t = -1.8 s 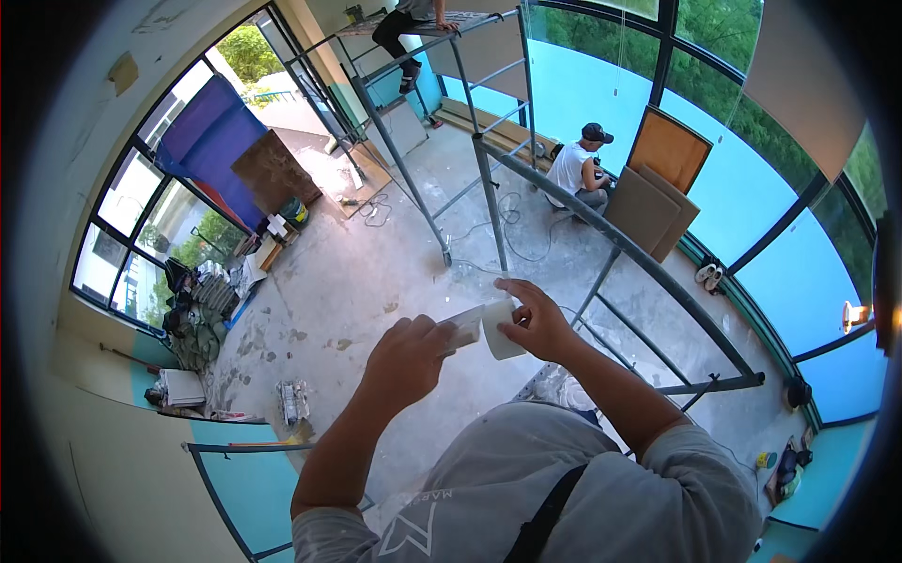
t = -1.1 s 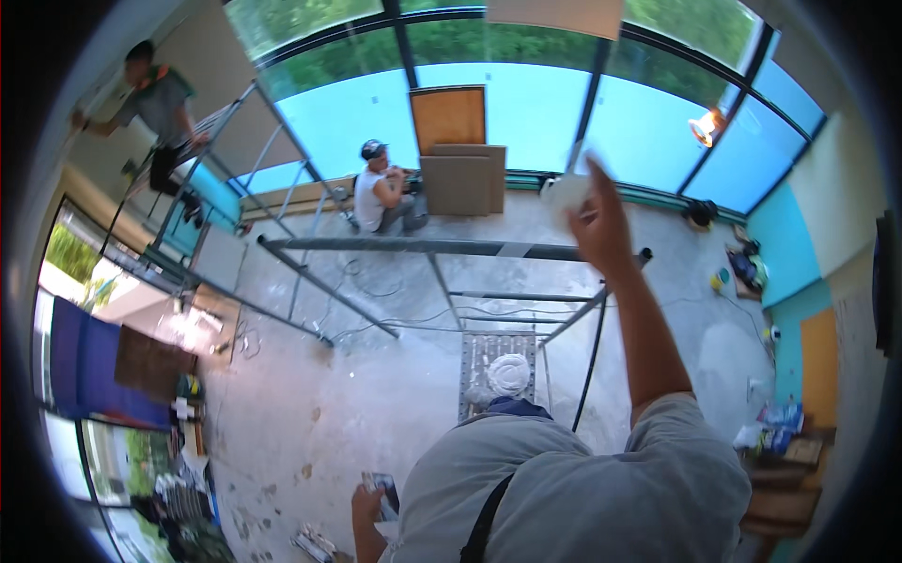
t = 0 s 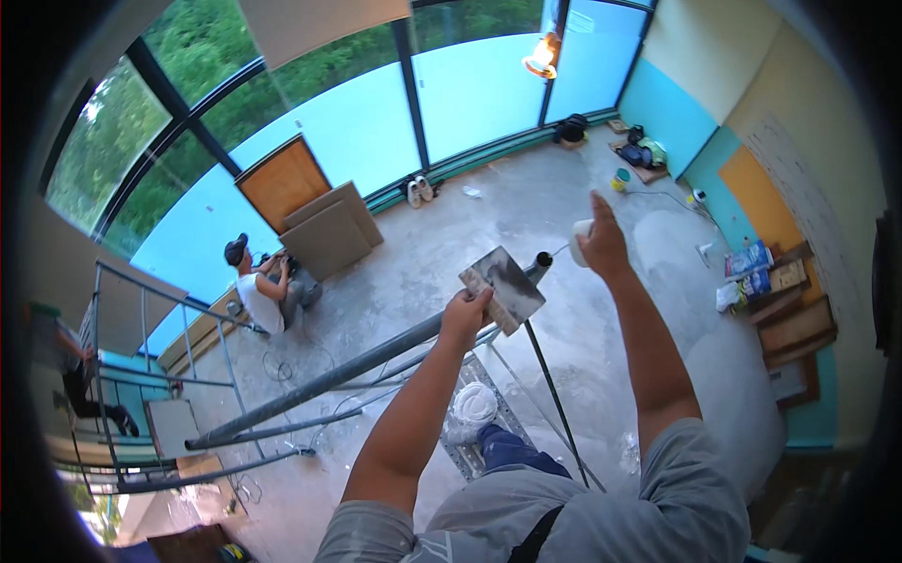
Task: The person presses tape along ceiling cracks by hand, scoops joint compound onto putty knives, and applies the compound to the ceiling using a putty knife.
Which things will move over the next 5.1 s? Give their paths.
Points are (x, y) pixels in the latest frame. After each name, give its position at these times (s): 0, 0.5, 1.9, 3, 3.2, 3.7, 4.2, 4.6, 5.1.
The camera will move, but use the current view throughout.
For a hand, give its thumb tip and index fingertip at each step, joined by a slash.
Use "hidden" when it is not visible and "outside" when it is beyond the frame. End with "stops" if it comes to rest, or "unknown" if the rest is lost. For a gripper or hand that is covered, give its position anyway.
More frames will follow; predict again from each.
roll of white mesh tape: (581, 242) (540, 246) (559, 248) hidden hidden hidden hidden hidden hidden
wide steel putty knife: (503, 289) (531, 264) (543, 262) hidden hidden hidden hidden hidden hidden
left hand: (489, 288)/(489, 290) (534, 268)/(530, 270) (367, 344)/(362, 356) outside outside unknown
right hand: (586, 232)/(595, 193) (545, 253)/(540, 215) (590, 106)/(608, 87) unknown

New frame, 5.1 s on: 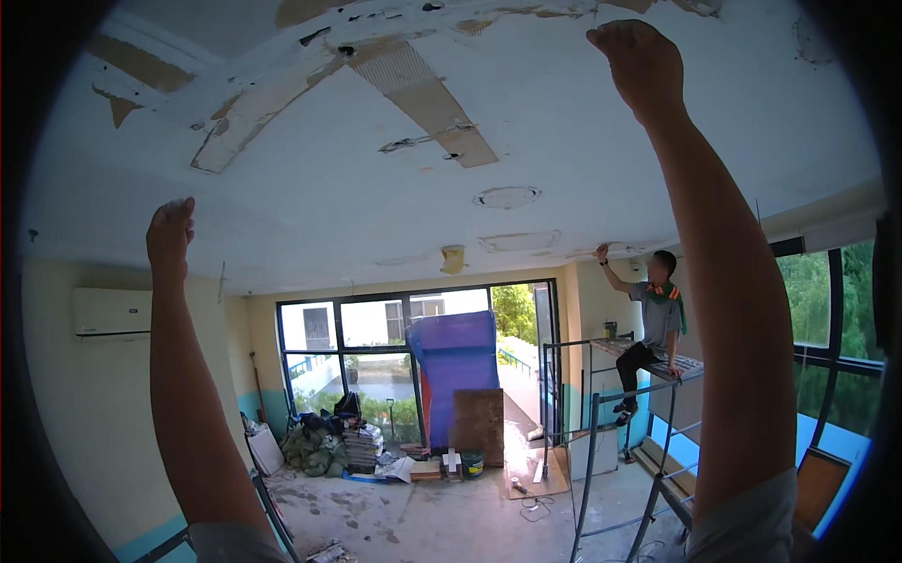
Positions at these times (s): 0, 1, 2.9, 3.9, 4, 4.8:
strip of mesh tape: (381, 68) (392, 44) hidden (396, 31) stops
left hand: (190, 204)/(186, 205) (194, 116)/(181, 125) (176, 132)/(174, 118) (187, 118)/(177, 124) (192, 115)/(179, 122) (194, 108)/(182, 123)
right hand: (592, 34)/(604, 36) (641, 14)/(633, 6) (651, 24)/outside (624, 8)/outside (625, 2)/outside (596, 4)/(616, 1)

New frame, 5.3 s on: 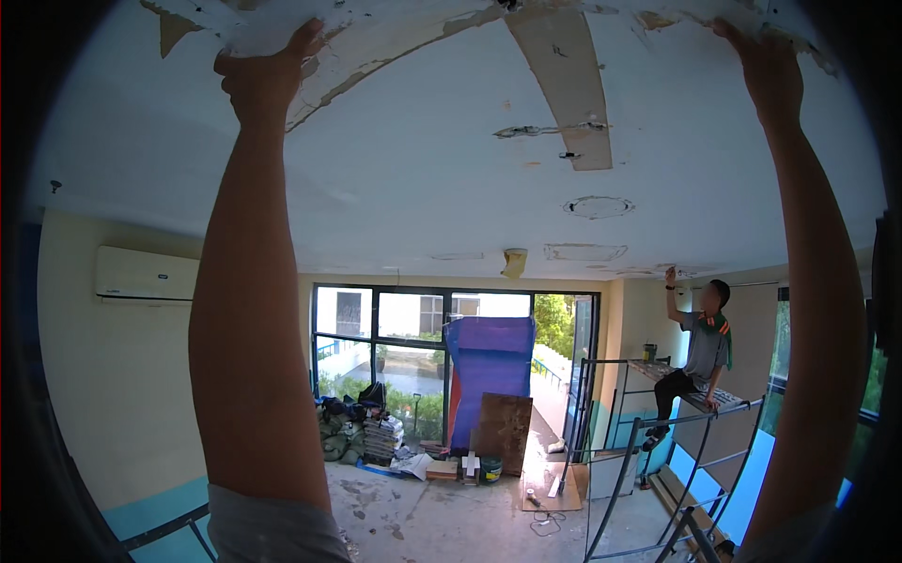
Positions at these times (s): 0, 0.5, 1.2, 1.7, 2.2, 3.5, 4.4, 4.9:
strip of mesh tape: (500, 6) (522, 6) stops
left hand: (315, 31)/(222, 63) (496, 14)/outside outside (247, 72)/(239, 62) (238, 95)/(238, 75) (563, 6)/outside (324, 83)/(293, 60) (285, 107)/(240, 71)
right hand: (731, 37)/(737, 31) (719, 28)/(737, 36) (725, 28)/(744, 31) (714, 37)/(737, 35) (691, 54)/(725, 31) (669, 54)/outside (730, 76)/(739, 33) unknown

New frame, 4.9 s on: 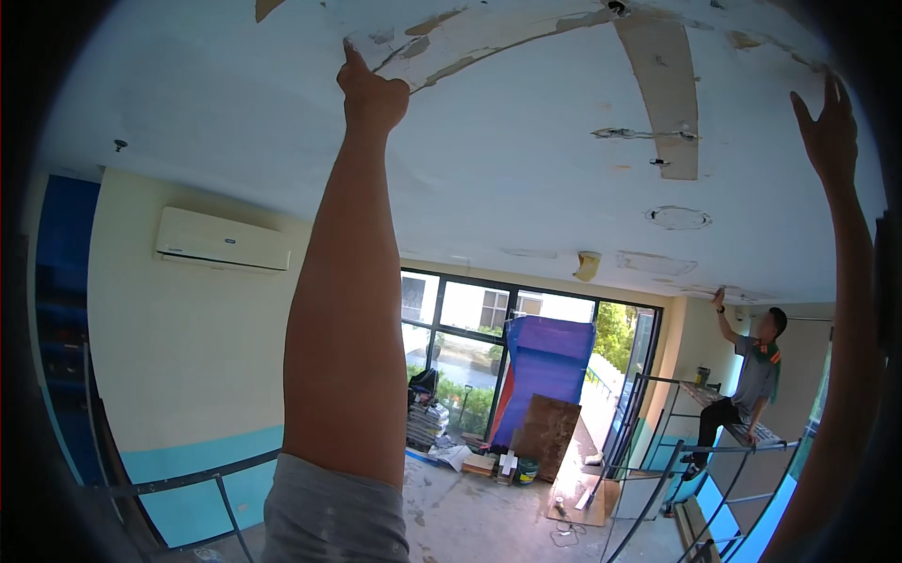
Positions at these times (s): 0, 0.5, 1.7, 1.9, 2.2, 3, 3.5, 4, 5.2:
left hand: (391, 83)/(343, 43) (409, 80)/(361, 39) (436, 516)/(430, 511) outside outside unknown

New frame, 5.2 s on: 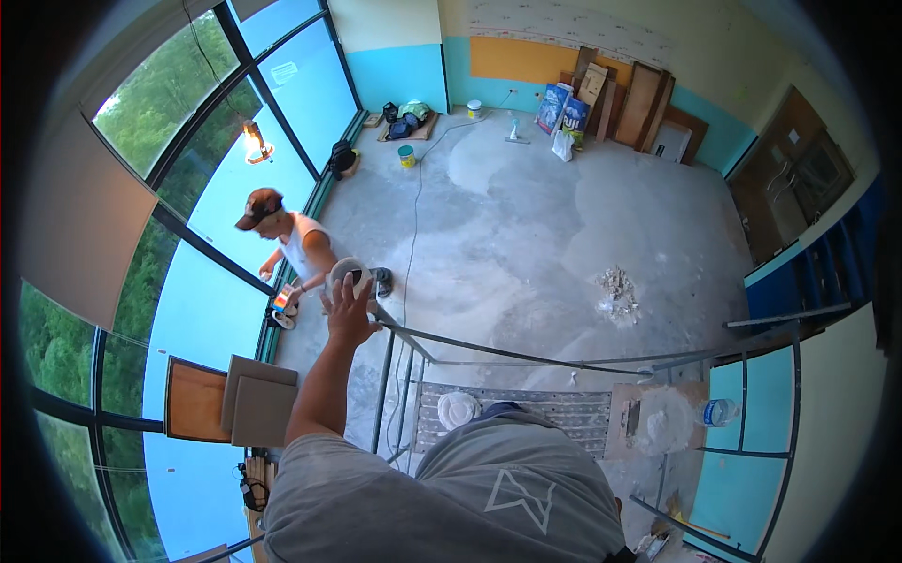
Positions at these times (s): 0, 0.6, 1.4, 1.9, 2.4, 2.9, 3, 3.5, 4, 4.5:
roll of white mesh tape: (347, 277) (468, 419) (638, 562) outside (280, 445) (366, 249) (367, 250) hidden hidden hidden
wide steel putty knife: (362, 294) (477, 416) (645, 550) outside (586, 538) outside outside (575, 540) (605, 498) hidden
left hand: (379, 325)/(368, 279) (369, 281)/(371, 269) (676, 533)/(665, 543) outside (590, 551)/(588, 543) outside outside (570, 553)/(582, 548) (607, 511)/(618, 506) (630, 410)/(641, 403)
right hand: (597, 490)/(597, 496) (587, 484)/(580, 495) outside/(619, 556) outside (289, 463)/(271, 448) (360, 267)/(350, 261) (362, 268)/(353, 262) (335, 269)/(335, 263) (278, 453)/(272, 440) (463, 555)/(450, 557)

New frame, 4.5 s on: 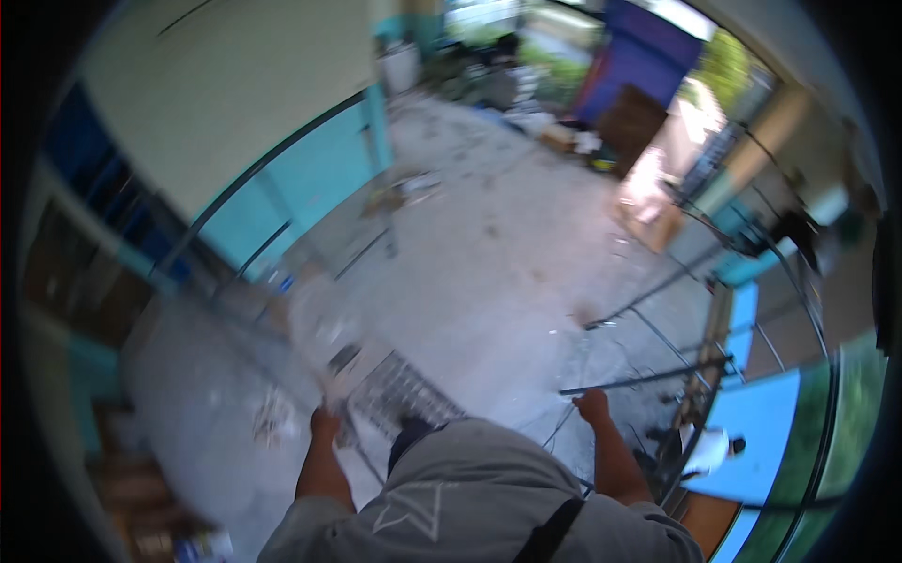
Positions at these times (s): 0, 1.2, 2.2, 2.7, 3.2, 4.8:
wide steel putty knife: hidden (294, 418) (304, 368) (310, 355) (324, 355) (309, 242)
wide putty knife with wooden grip: (342, 359) (342, 359) (342, 359) (336, 362) (341, 351) (341, 210)
left hand: (343, 416)/(328, 408) (291, 413)/(288, 421) (295, 365)/(295, 371) (305, 351)/(304, 355) (314, 351)/(316, 355) (295, 269)/(303, 251)
right hand: (572, 403)/(583, 404) (404, 344)/(414, 345) (363, 365)/(373, 376) (356, 365)/(363, 371) (357, 353)/(366, 354) (389, 211)/(379, 221)

